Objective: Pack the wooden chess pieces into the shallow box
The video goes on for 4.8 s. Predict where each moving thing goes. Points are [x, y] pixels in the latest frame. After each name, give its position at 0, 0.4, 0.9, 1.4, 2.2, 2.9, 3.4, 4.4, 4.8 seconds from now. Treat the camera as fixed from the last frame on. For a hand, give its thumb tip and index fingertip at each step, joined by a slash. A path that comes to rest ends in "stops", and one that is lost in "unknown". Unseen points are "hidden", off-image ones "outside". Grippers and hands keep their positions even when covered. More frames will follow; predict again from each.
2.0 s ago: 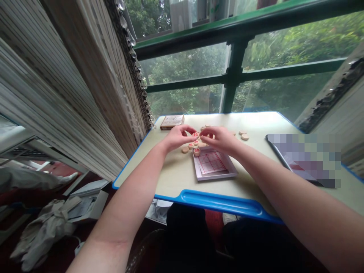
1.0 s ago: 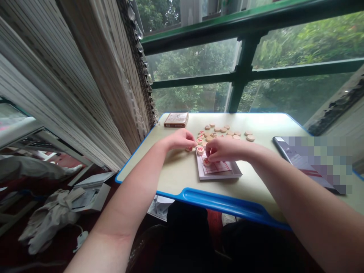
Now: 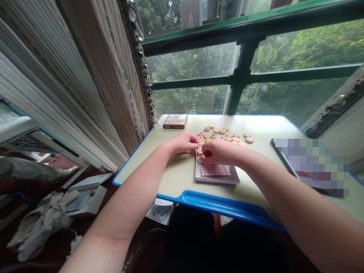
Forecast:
left hand: [197, 148]/[198, 149] [196, 148]/[198, 150] [196, 147]/[197, 149] [196, 148]/[198, 150] [194, 141]/[196, 143] [191, 138]/[191, 140] [188, 133]/[188, 136] [192, 135]/[193, 138] [192, 135]/[193, 138]
right hand: [202, 159]/[209, 159] [202, 160]/[208, 160] [203, 160]/[207, 160] [204, 160]/[206, 160] [227, 127]/[227, 130] [221, 133]/[219, 136] [227, 128]/[230, 137] [236, 136]/[226, 136] [229, 140]/[222, 141]

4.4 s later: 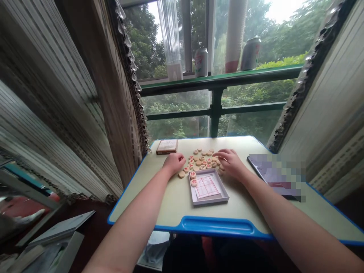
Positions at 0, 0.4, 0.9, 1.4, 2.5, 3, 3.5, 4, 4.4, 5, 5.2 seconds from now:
left hand: [183, 159]/[184, 161] [183, 159]/[183, 162] [182, 158]/[179, 162] [183, 159]/[183, 161] [186, 156]/[185, 163] [188, 157]/[185, 164] stops
right hand: [219, 158]/[212, 158] [214, 161]/[209, 162] [216, 162]/[208, 165] [215, 163]/[208, 164] [197, 184]/[197, 182] [196, 182]/[194, 185] [198, 182]/[193, 186] [203, 181]/[192, 184] [204, 182]/[193, 185] [204, 181]/[192, 184] [206, 174]/[199, 180]

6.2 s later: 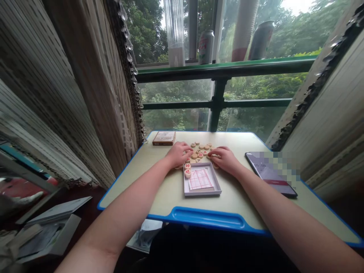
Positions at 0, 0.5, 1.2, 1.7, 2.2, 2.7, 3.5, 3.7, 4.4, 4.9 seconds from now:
round wooden chess piece with red character: hidden hidden hidden hidden hidden hidden [200, 174] [196, 179] [194, 182] [189, 182]
left hand: [193, 152]/[193, 152] [191, 151]/[192, 155] [192, 151]/[192, 154] [192, 153]/[191, 158] [192, 152]/[192, 155] [185, 150]/[190, 148] [185, 149]/[188, 147] [186, 151]/[188, 149] [188, 147]/[185, 152] [189, 146]/[184, 155]
right hand: [212, 155]/[208, 155] [211, 156]/[209, 154] [211, 155]/[208, 156] [207, 151]/[203, 152] [206, 154]/[201, 156] [209, 155]/[206, 155] [200, 173]/[199, 174] [196, 178]/[193, 179] [195, 184]/[198, 182] [191, 182]/[193, 184]

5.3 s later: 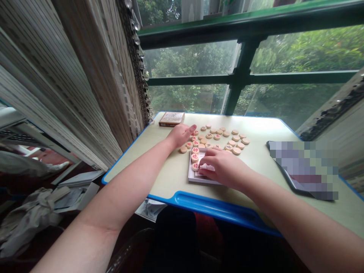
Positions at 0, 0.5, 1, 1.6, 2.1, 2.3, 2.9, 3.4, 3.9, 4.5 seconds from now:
left hand: [197, 125]/[194, 137] [197, 125]/[193, 139] [205, 145]/[193, 148] [203, 142]/[191, 148] [203, 143]/[190, 148] [203, 143]/[190, 148] [202, 142]/[192, 148] [200, 140]/[193, 147] [200, 140]/[192, 147] [192, 136]/[198, 136]
right hand: [200, 168]/[201, 168] [198, 169]/[202, 170] [198, 166]/[203, 169] [196, 166]/[203, 171] [196, 166]/[204, 171] [196, 166]/[205, 171] [197, 167]/[202, 171] [198, 162]/[198, 165] [198, 163]/[194, 162] [223, 137]/[220, 139]

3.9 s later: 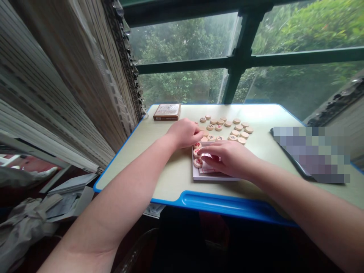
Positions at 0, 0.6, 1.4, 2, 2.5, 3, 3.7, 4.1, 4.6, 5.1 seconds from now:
left hand: [203, 132]/[194, 140] [193, 128]/[199, 128] [192, 131]/[200, 131] [191, 132]/[203, 128] [189, 125]/[196, 120] [189, 127]/[198, 127] [191, 124]/[195, 125] [195, 123]/[197, 126] stops
right hand: [204, 158]/[198, 157] [227, 126]/[224, 129] [225, 131]/[219, 133] [229, 129]/[223, 130] [227, 126]/[224, 128] [225, 129]/[221, 130] [213, 150]/[210, 151] [203, 166]/[200, 168] stops

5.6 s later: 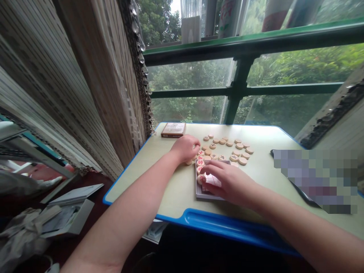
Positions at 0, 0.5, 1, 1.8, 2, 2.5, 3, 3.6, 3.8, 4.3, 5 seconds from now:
left hand: [198, 145]/[200, 147] [198, 147]/[199, 149] [193, 148]/[198, 150] [190, 146]/[195, 149] [190, 146]/[195, 149] [192, 146]/[196, 149] [196, 148]/[198, 151] [195, 148]/[198, 152] [195, 148]/[198, 152] [193, 152]/[196, 150] [195, 156]/[197, 153]
right hand: [204, 181]/[202, 177] [204, 180]/[204, 181] [204, 182]/[203, 181] [205, 181]/[203, 180] [205, 181]/[205, 181] [206, 185]/[208, 183] [207, 182]/[210, 182] [205, 182]/[204, 180] [204, 182]/[204, 180] [214, 174]/[211, 177] [215, 166]/[210, 164]

